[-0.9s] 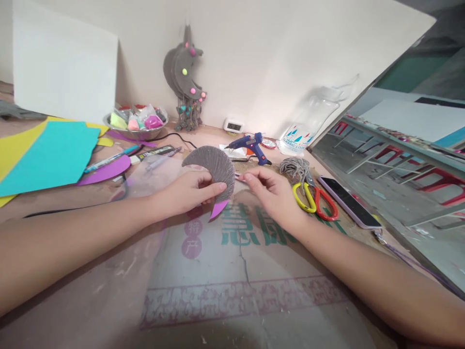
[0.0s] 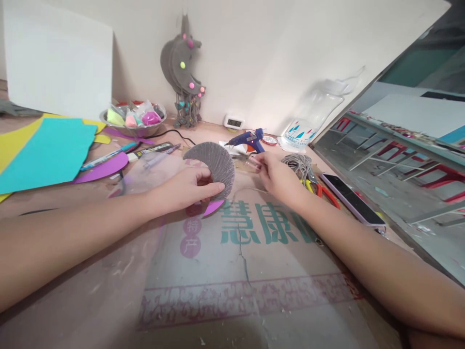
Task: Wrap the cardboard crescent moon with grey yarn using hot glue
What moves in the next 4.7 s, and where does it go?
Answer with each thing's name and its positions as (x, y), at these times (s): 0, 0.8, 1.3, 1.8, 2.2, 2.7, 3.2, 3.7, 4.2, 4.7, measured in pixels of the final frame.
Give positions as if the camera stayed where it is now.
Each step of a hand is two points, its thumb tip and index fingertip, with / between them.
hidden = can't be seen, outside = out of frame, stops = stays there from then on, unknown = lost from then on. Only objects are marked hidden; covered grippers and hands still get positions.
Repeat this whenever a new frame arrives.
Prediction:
small metal thread snips: (254, 164) (240, 184) stops
right hand: (264, 169)/(254, 161) (245, 189)/(239, 178) stops

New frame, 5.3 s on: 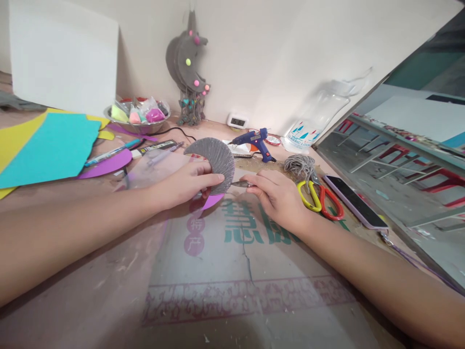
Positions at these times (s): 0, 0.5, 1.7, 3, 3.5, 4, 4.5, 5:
small metal thread snips: (244, 183) (244, 184) (242, 185) (259, 170) (254, 172) (251, 178) (244, 182) (243, 183)
right hand: (250, 189)/(243, 181) (249, 190)/(241, 179) (248, 190)/(243, 179) (253, 174)/(251, 163) (251, 178)/(248, 170) (250, 184)/(243, 171) (244, 189)/(241, 180) (244, 189)/(241, 180)

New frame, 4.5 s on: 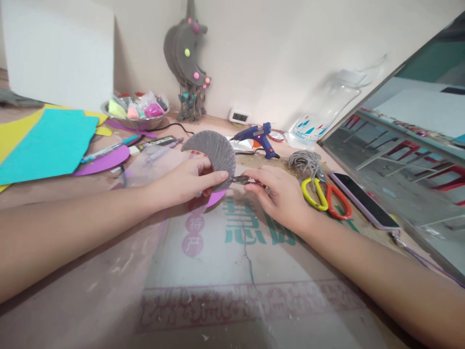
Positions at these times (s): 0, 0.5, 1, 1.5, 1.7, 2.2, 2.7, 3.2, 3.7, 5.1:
yarn-wrapped crescent moon with purple tip: (222, 151) (222, 152) (221, 151) (222, 152) (222, 153) (225, 156) (218, 162) (208, 152) (207, 144) (197, 136)
small metal thread snips: (246, 179) (245, 180) (253, 171) (250, 169) (246, 169) stops
blue hot glue gun: (258, 134) (258, 134) (258, 134) (258, 134) (258, 134) (258, 134) (258, 134) (258, 134) (258, 134) (281, 167)
left hand: (230, 175)/(212, 188) (230, 176)/(215, 186) (230, 174)/(212, 188) (227, 175)/(215, 186) (230, 175)/(215, 188) (232, 179)/(216, 191) (234, 182)/(233, 184) (229, 166)/(225, 177) (227, 162)/(220, 175) (215, 152)/(210, 164)
right hand: (246, 186)/(243, 177) (246, 187)/(243, 177) (252, 178)/(249, 169) (256, 172)/(247, 154) (252, 172)/(246, 168) (235, 190)/(232, 192) (237, 190)/(240, 191) (241, 200)/(241, 188) (268, 154)/(271, 138) (267, 179)/(267, 182)

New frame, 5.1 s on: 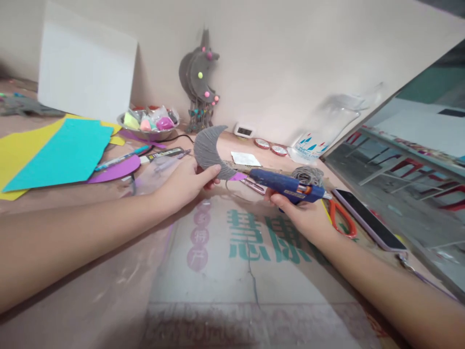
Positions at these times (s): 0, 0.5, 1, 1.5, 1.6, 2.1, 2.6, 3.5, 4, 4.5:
blue hot glue gun: (285, 184) (277, 193) (274, 194) (273, 194) (274, 194) (273, 195) (273, 195) (276, 191) stops
right hand: (271, 195)/(271, 198) (265, 201)/(266, 202) (263, 201)/(264, 198) (261, 202)/(265, 201) (261, 201)/(265, 199) (260, 202)/(263, 199) (258, 202)/(264, 201) (262, 197)/(267, 199) stops

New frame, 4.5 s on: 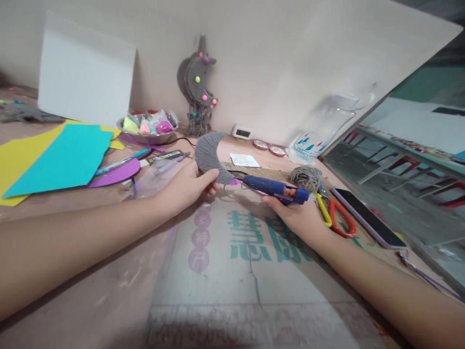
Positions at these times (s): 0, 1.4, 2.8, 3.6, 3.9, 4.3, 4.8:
yarn-wrapped crescent moon with purple tip: (206, 155) (212, 155) (217, 169) (218, 161) (218, 156) (221, 159) (224, 160)
blue hot glue gun: (275, 189) (253, 139) (261, 147) stops
left hand: (221, 173)/(217, 175) (228, 171)/(218, 177) (227, 179)/(224, 158) (230, 191)/(224, 180) (231, 190)/(223, 178) (236, 194)/(227, 182) (225, 179)/(228, 182)
right hand: (263, 195)/(264, 193) (249, 144)/(250, 149) (247, 197)/(242, 197) (255, 185)/(254, 192) (252, 189)/(252, 195) (254, 185)/(253, 192) (255, 186)/(253, 191)

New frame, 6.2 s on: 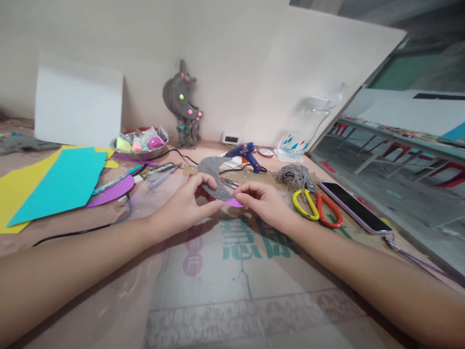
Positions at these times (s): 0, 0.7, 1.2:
left hand: (220, 201)/(213, 190) (218, 201)/(211, 192) (211, 196)/(210, 190)
right hand: (234, 197)/(235, 199) (233, 197)/(235, 199) (240, 187)/(238, 185)

